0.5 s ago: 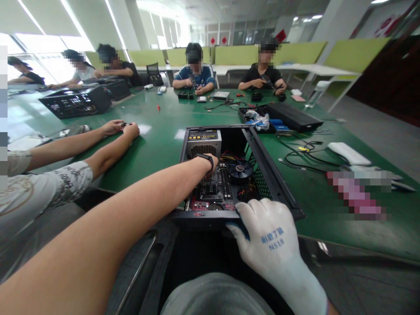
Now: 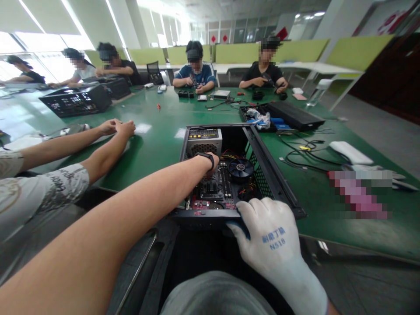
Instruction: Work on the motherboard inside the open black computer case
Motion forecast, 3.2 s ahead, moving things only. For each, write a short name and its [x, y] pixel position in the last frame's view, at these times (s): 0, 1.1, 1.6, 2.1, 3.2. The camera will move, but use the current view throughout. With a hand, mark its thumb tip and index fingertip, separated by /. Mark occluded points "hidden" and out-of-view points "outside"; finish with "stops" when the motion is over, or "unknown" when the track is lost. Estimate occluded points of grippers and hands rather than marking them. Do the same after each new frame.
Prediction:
left hand: [205, 179]/[209, 169] [206, 179]/[210, 170] [209, 182]/[209, 172] [207, 180]/[210, 173] [216, 181]/[209, 172]
right hand: [234, 222]/[240, 212] [234, 226]/[238, 207] [350, 176]/[381, 180] [361, 184]/[395, 190] [355, 190]/[390, 191]

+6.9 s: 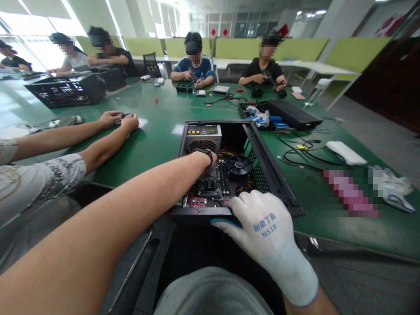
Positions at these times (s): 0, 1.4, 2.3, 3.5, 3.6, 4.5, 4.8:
open black computer case: [228, 171] [227, 171] [226, 170] [224, 129] [225, 132] [232, 171] [233, 172]
left hand: [204, 177]/[207, 167] [205, 178]/[208, 168] [222, 173]/[216, 165] [208, 114]/[204, 113] [211, 112]/[206, 111] [212, 176]/[215, 166] [208, 177]/[212, 170]
right hand: [216, 220]/[236, 212] [216, 220]/[235, 212] [223, 220]/[241, 213] [219, 139]/[227, 133] [220, 145]/[230, 139] [233, 217]/[247, 211] [232, 217]/[246, 210]

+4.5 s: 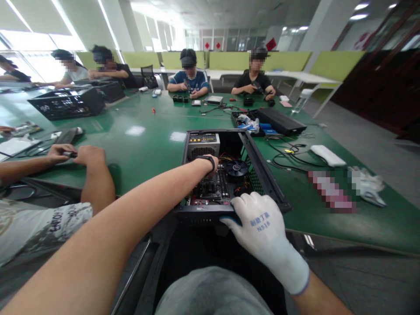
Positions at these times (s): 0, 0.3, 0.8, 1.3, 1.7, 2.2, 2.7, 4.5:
left hand: [207, 180]/[210, 171] [203, 182]/[207, 175] [204, 181]/[207, 172] [203, 180]/[206, 172] [204, 181]/[207, 171] [207, 182]/[208, 172] [207, 182]/[208, 171] [225, 164]/[218, 167]

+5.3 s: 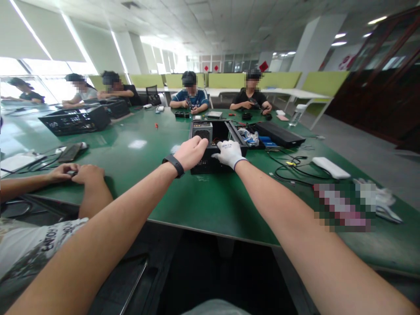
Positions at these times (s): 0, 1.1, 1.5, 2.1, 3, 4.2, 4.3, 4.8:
open black computer case: [217, 147] [229, 194] [231, 199] [231, 198] [230, 199] [229, 196] [228, 191] [217, 148]
left hand: [205, 138]/[203, 149] [216, 194]/[214, 185] [213, 205]/[212, 192] [213, 204]/[212, 190] [209, 203]/[211, 191] [227, 185]/[221, 180] [226, 175]/[220, 172] [208, 136]/[205, 144]
right hand: [215, 154]/[220, 148] [232, 243]/[241, 235] [234, 251]/[243, 245] [234, 252]/[242, 244] [234, 254]/[242, 244] [234, 248]/[242, 239] [232, 234]/[241, 227] [215, 156]/[221, 149]

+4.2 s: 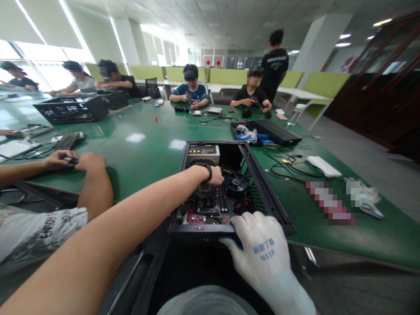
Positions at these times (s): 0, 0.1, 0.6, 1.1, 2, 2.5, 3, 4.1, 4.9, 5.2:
open black computer case: [225, 188] [225, 183] [215, 142] [214, 138] [226, 182] stops
left hand: [223, 178]/[218, 174] [223, 169]/[217, 167] [207, 130]/[204, 138] [196, 135]/[194, 136] [211, 188]/[210, 180] [203, 187]/[207, 178] stops
right hand: [227, 235]/[235, 228] [226, 223]/[235, 217] [214, 150]/[219, 144] [213, 147]/[217, 141] [230, 223]/[237, 215] stops

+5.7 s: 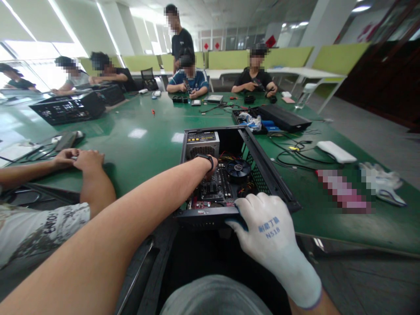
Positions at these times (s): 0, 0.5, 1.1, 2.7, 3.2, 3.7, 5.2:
open black computer case: [228, 176] [228, 176] [228, 176] [229, 175] [228, 176] [226, 176] [215, 128]
right hand: [232, 217]/[239, 211] [231, 217]/[239, 210] [231, 218]/[239, 210] [232, 218]/[239, 210] [232, 218]/[239, 210] [228, 217]/[241, 211] [212, 138]/[218, 132]

